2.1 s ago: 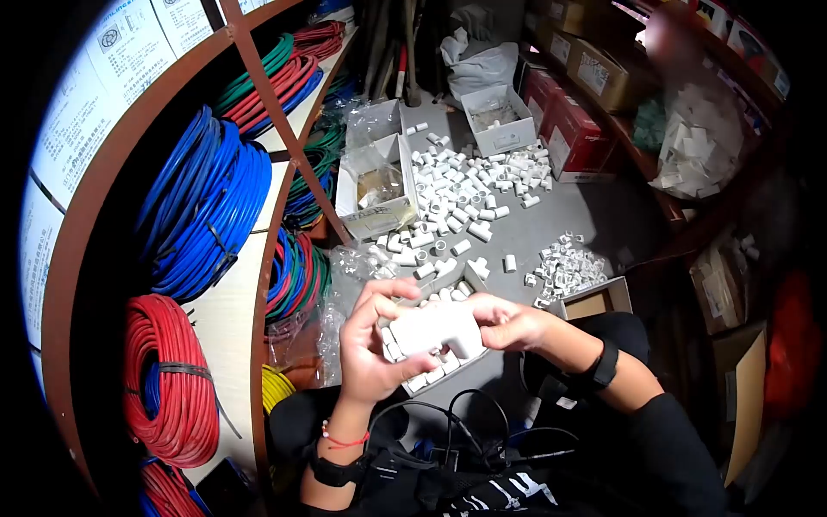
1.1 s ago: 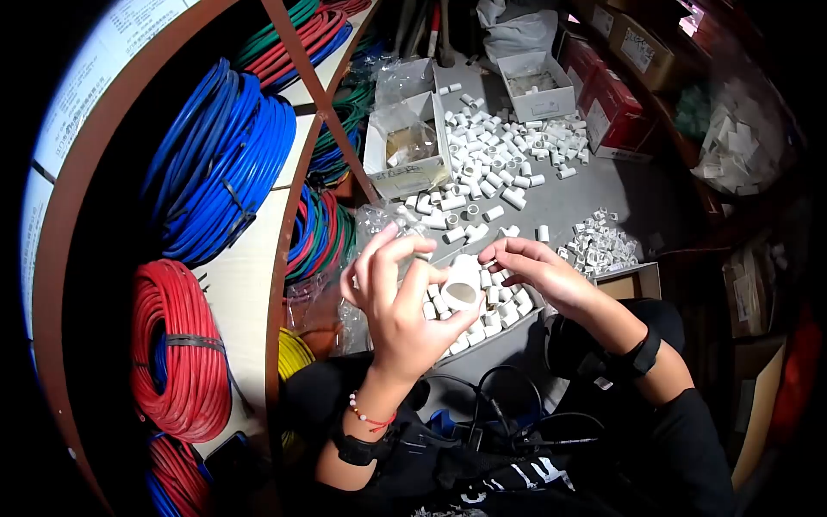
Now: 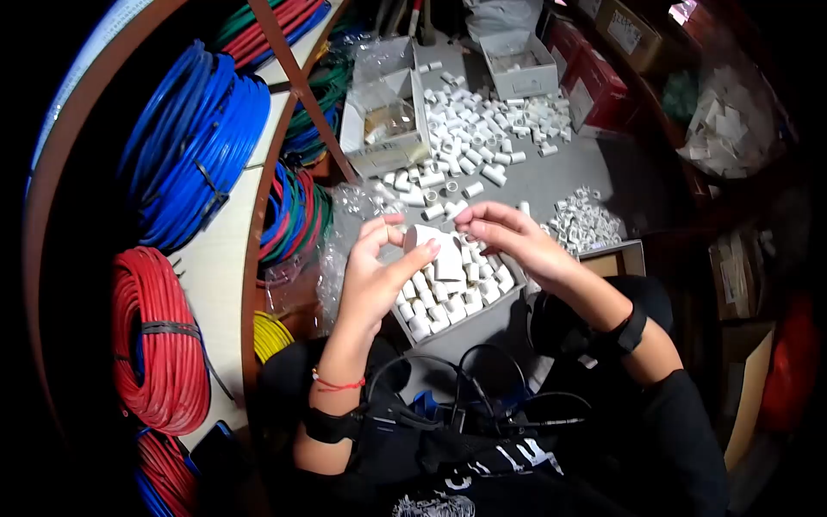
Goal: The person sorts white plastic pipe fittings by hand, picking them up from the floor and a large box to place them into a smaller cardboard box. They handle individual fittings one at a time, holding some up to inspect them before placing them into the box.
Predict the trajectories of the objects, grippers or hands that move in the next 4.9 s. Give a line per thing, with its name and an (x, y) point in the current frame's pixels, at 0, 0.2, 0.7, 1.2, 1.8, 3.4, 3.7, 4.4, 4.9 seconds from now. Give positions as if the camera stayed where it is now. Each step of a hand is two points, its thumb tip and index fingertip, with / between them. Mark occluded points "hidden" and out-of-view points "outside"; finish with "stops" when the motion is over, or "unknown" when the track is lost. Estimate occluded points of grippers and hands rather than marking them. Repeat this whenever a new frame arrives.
white plastic tee fitting: (435, 251) (444, 267) (448, 259) hidden hidden hidden hidden hidden hidden
left hand: (429, 251)/(413, 248) (443, 264)/(418, 264) (446, 259)/(426, 248) (372, 233)/(365, 228) (341, 213)/(338, 215) unknown
right hand: (476, 228)/(460, 224) (463, 279)/(450, 244) (460, 274)/(462, 243) (430, 286)/(438, 275) (404, 305)/(416, 296) unknown

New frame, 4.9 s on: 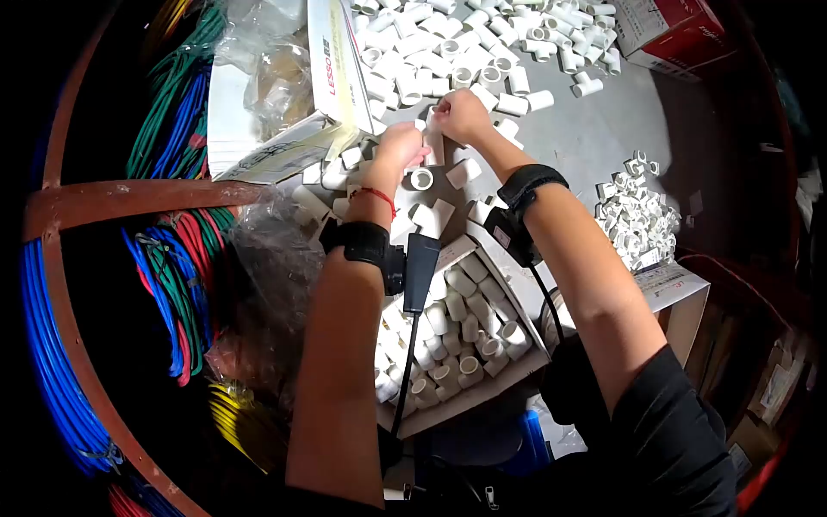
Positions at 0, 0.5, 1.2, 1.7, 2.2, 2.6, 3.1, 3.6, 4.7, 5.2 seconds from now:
white plastic tee fitting: (432, 134) (501, 91) hidden hidden hidden outside outside hidden hidden outside
left hand: (417, 125)/(417, 125) (399, 167)/(362, 126) unknown
right hand: (437, 118)/(441, 116) (477, 99)/(478, 94) unknown

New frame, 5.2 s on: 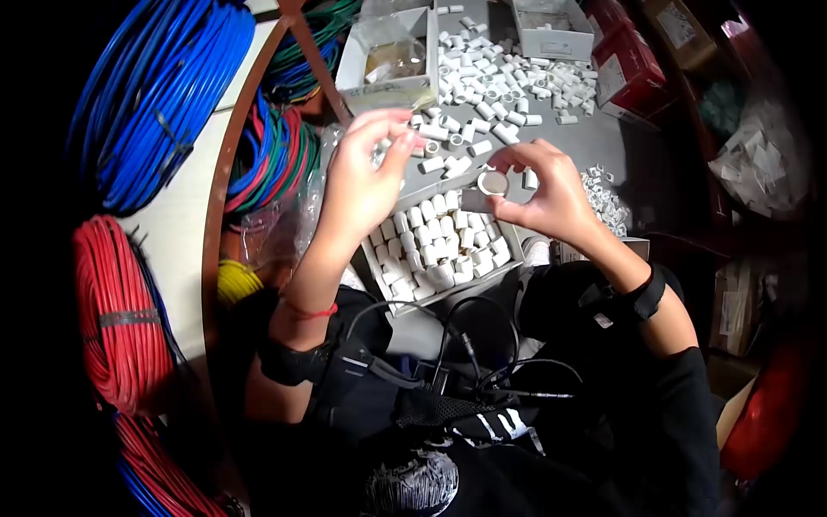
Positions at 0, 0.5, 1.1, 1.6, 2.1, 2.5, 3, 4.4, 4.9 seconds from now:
white plastic tee fitting: (486, 193) (429, 251) (415, 257) (419, 248) (415, 251) (414, 255) (412, 256) hidden hidden
left hand: (411, 139)/(413, 142) (388, 134)/(394, 127) (392, 138)/(396, 128) (368, 125)/(375, 121) (365, 126)/(369, 121) (367, 124)/(373, 118) (368, 126)/(374, 120) (373, 122)/(376, 110) (394, 139)/(406, 137)
right hand: (501, 197)/(502, 165) (424, 246)/(426, 239) (415, 253)/(414, 248) (415, 253)/(416, 244) (414, 256)/(417, 250) (413, 258)/(420, 251) (410, 258)/(419, 251) (571, 169)/(567, 160) (550, 152)/(547, 154)

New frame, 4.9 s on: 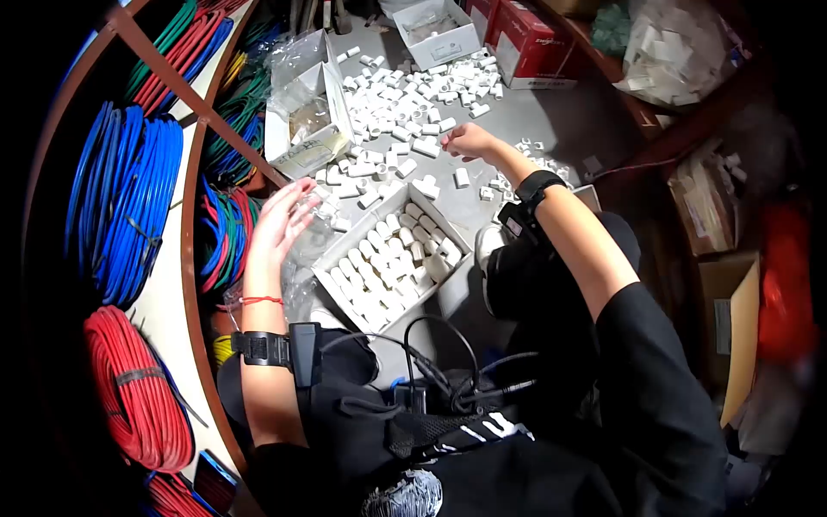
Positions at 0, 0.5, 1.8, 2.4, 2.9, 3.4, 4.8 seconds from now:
white plastic tee fitting: hidden (396, 125) (360, 49) (332, 199) (325, 219) (331, 218) (351, 190)
left hand: (297, 186)/(308, 182) (357, 80)/(373, 94) (337, 89)/(323, 86) (324, 225)/(297, 203) (332, 260)/(281, 243) (337, 258)/(287, 240) (331, 210)/(315, 203)
right hand: (444, 144)/(444, 148) (395, 127)/(397, 124) (399, 44)/(396, 50) (379, 191)/(377, 188) (398, 181)/(381, 181) (401, 176)/(387, 175) (363, 181)/(360, 179)

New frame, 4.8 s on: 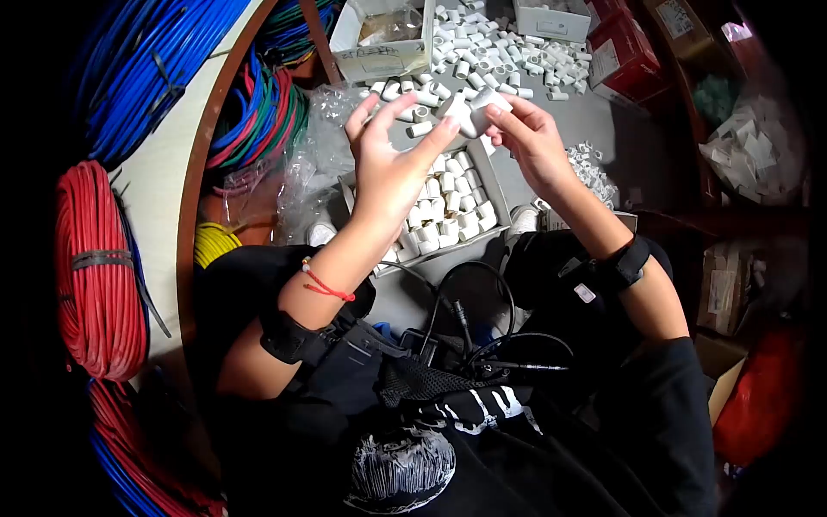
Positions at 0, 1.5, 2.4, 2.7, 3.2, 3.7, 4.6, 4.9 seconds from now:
white plastic tee fitting: (472, 112) (418, 211) stops
left hand: (446, 124)/(419, 107) (379, 115)/(375, 96) (375, 109)/(368, 87) (383, 109)/(379, 99) (389, 113)/(385, 103) (390, 114)/(386, 108) (392, 119)/(391, 112) (395, 119)/(394, 111)
right hand: (490, 110)/(479, 106) (415, 214)/(424, 203) (415, 225)/(422, 189) (417, 221)/(424, 192) (420, 213)/(426, 206) (417, 217)/(427, 211) stops

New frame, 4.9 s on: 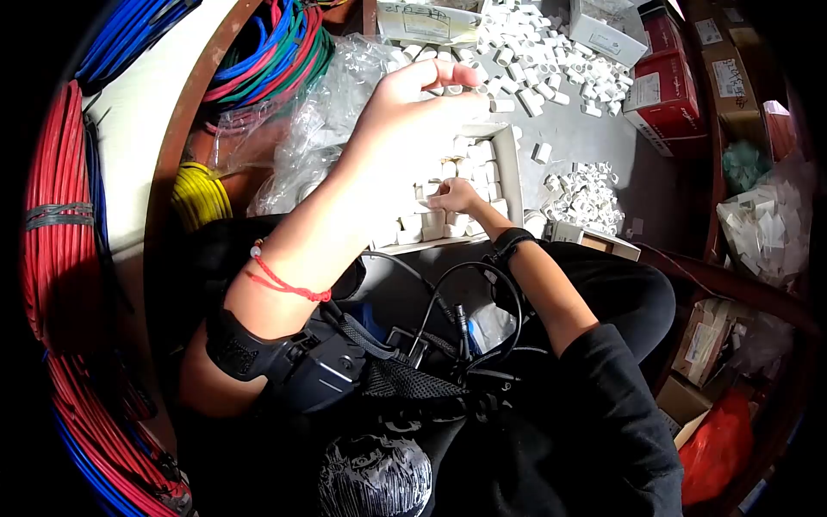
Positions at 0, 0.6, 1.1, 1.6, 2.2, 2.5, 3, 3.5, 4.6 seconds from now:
left hand: (489, 102)/(483, 90) (487, 104)/(481, 92) (495, 105)/(488, 92) (502, 106)/(494, 93) (499, 104)/(492, 92) (499, 105)/(498, 96) (509, 107)/(506, 99) (503, 110)/(500, 96) (515, 83)/(510, 82)
right hand: (428, 204)/(437, 201) (426, 204)/(437, 200) (425, 204)/(441, 193) (427, 197)/(441, 195) (470, 178)/(483, 165) (477, 183)/(492, 168) (491, 178)/(489, 173) (486, 184)/(485, 178) (537, 177)/(539, 179)

